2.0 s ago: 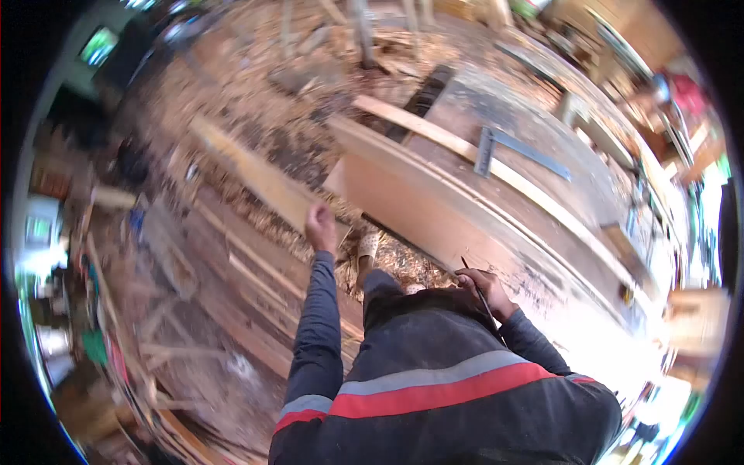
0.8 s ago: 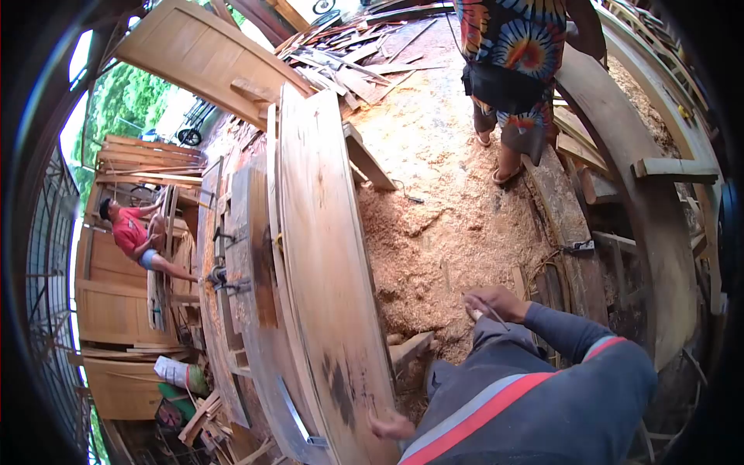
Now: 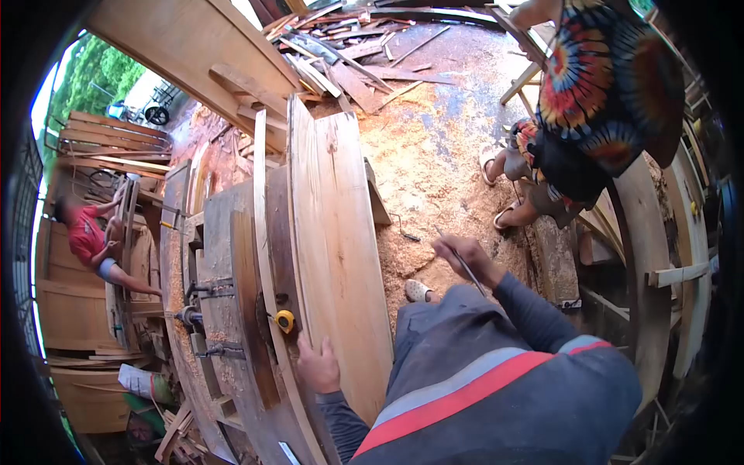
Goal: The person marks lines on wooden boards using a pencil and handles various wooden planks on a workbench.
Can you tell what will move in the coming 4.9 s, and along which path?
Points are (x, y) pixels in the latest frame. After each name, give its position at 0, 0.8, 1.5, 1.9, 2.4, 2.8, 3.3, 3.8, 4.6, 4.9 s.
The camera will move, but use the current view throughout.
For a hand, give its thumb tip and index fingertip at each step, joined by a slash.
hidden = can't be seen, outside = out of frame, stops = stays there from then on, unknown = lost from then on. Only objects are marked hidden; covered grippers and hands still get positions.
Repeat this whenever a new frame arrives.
dark pencil: (464, 266) (336, 117) (367, 82) (324, 119) (322, 132) (323, 136) (321, 136) (319, 134) hidden hidden
pair of long pale wooden boards: (305, 302) (309, 248) (314, 283) (308, 228) (308, 244) (308, 241) (306, 242) (306, 227) (306, 199) (293, 221)
left hand: (325, 338)/(298, 328) (311, 264)/(296, 264) (314, 233)/(304, 241) (318, 233)/(305, 245) (316, 254)/(302, 263) (314, 243)/(303, 248) (313, 244)/(303, 250) (312, 221)/(302, 233) (300, 184)/(296, 176) (301, 178)/(301, 175)
right hand: (439, 248)/(436, 246) (328, 115)/(317, 108) (348, 81)/(345, 83) (324, 122)/(311, 113) (325, 132)/(310, 122) (327, 130)/(312, 125) (327, 131)/(312, 124) (324, 132)/(313, 126) (325, 135)/(318, 131) (328, 138)/(324, 137)

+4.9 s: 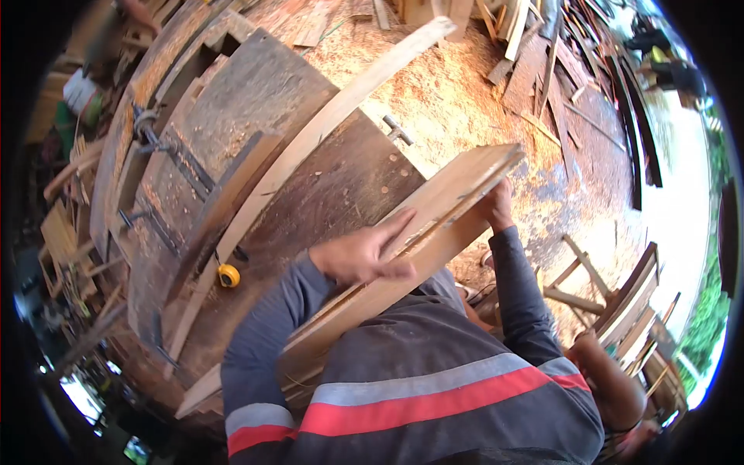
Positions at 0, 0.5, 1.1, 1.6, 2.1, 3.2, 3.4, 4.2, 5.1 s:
dark pencil: hidden hidden hidden (513, 192) (504, 221) (496, 210) (497, 210) (496, 210) (517, 198)
pair of long pale wooden boards: (337, 296) (348, 285) (350, 288) (393, 277) (395, 263) (430, 192) (431, 192) (433, 193) (438, 187)
left hand: (401, 261)/(405, 210) (421, 205)/(410, 193) (427, 202)/(424, 200) (489, 221)/(456, 167) (465, 207)/(448, 193) (462, 205)/(448, 187) (462, 205)/(449, 186) (463, 205)/(451, 188) (458, 205)/(446, 184)
right hand: (475, 179)/(475, 169) (477, 185)/(481, 175) (481, 177)/(480, 167) (522, 178)/(518, 181) (491, 204)/(488, 194) (480, 193)/(480, 187) (481, 194)/(481, 187) (480, 194)/(481, 188) (497, 182)/(492, 177)

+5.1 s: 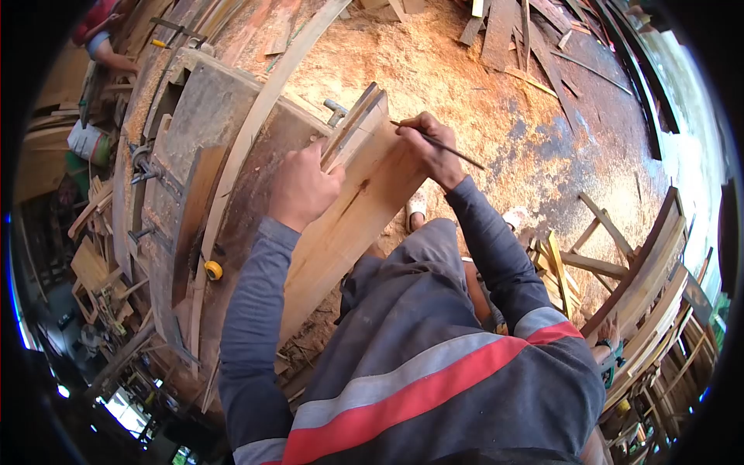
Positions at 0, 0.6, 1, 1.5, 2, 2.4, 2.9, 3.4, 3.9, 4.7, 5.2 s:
dark pencil: (438, 144) (423, 153) (423, 152) (422, 152) (423, 152) (438, 161) (423, 149) (424, 182) (352, 299) (263, 406) (236, 411)
pair of long pale wooden boards: (331, 153) (333, 153) (332, 155) (334, 155) (334, 154) (337, 152) (242, 313) (244, 311) (224, 314) stops
left hand: (335, 165)/(327, 148) (338, 165)/(329, 149) (341, 165)/(332, 148) (337, 167)/(326, 151) (340, 166)/(327, 156) (336, 165)/(328, 148) (336, 169)/(324, 153) (339, 166)/(324, 147) (253, 317)/(204, 297) (268, 428)/(266, 426) (233, 425)/(232, 422)
right hand: (403, 132)/(402, 128) (398, 135)/(398, 130) (398, 134)/(399, 131) (397, 135)/(398, 132) (396, 135)/(397, 132) (405, 143)/(404, 139) (393, 132)/(397, 129) (408, 163)/(410, 159) (342, 294)/(336, 289) (263, 410)/(260, 409) (234, 412)/(233, 409)

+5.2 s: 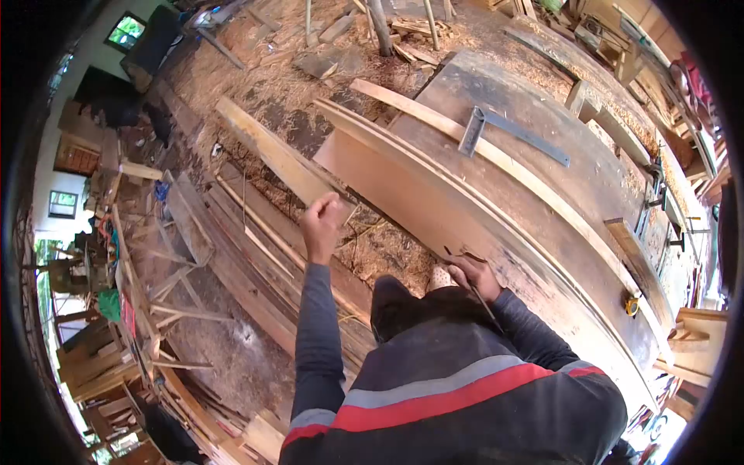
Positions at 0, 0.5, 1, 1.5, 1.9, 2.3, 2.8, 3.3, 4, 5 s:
dark pencil: (474, 291) (365, 213) (324, 176) (334, 199) (326, 184) (343, 264) (369, 293) (376, 292) hidden (349, 238)
pair of long pale wooden boards: (511, 227) (496, 218) (481, 204) (390, 142) (390, 142) (473, 206) (548, 274) (551, 267) (509, 229) (413, 160)
left hand: (332, 202)/(332, 194) (335, 136)/(337, 129) (334, 136)/(339, 127) (315, 137)/(336, 139) (310, 171)/(321, 173) (342, 134)/(347, 126) (342, 133)/(352, 120) (342, 133)/(350, 121) (342, 129)/(346, 123) (337, 126)/(345, 123)
right hand: (450, 271)/(447, 258) (362, 190)/(365, 184) (321, 159)/(325, 155) (330, 180)/(337, 181) (322, 170)/(325, 173) (351, 237)/(356, 236) (379, 279)/(380, 280) (386, 274)/(385, 280) (403, 307)/(400, 304) (349, 220)/(354, 224)

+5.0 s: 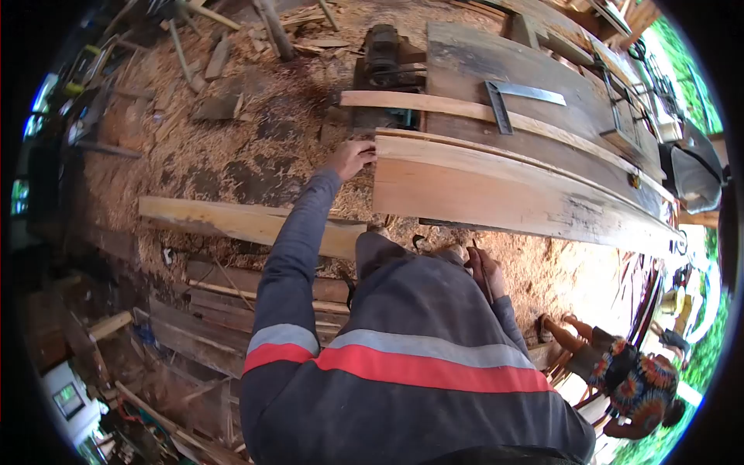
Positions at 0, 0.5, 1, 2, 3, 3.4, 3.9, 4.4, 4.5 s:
dark pencil: (480, 267) (481, 282) (491, 293) (491, 292) (484, 292) (480, 292) (482, 278) stops
pair of long pale wooden boards: (558, 180) (609, 203) (604, 204) (604, 201) (594, 198) (594, 192) (591, 189) stops
right hand: (473, 252)/(470, 251) (475, 259)/(476, 258) (493, 272)/(490, 274) (490, 272)/(488, 271) (483, 272)/(478, 267) (479, 271)/(475, 267) (477, 258)/(473, 252) stops

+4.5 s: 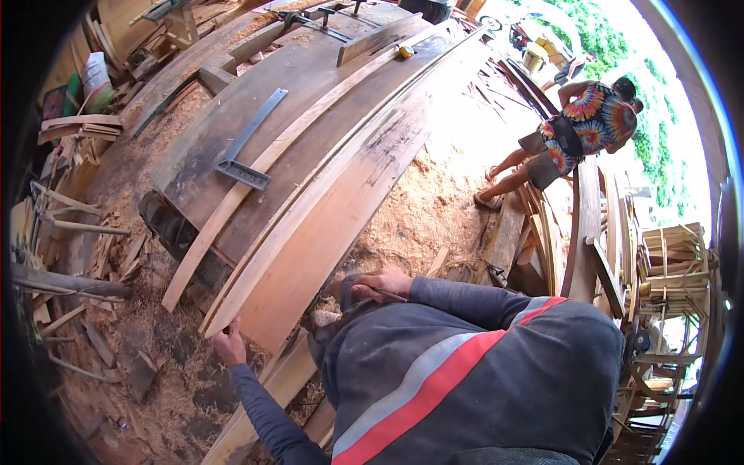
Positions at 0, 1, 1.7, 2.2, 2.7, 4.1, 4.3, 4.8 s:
dark pencil: (381, 292) (295, 315) (277, 301) (280, 300) (271, 297) stops
pair of long pale wooden boards: (351, 142) (277, 222) (277, 222) (277, 222) (277, 222) (270, 227) stops
left hand: (236, 316)/(227, 315) (307, 371)/(302, 368) (381, 390)/(376, 390) (250, 345)/(248, 334) (195, 336)/(184, 321) (198, 314)/(202, 303) stops
right hand: (357, 291)/(353, 287) (282, 319)/(272, 319) (256, 316)/(251, 315) (264, 308)/(255, 306) (253, 308)/(244, 305) stops

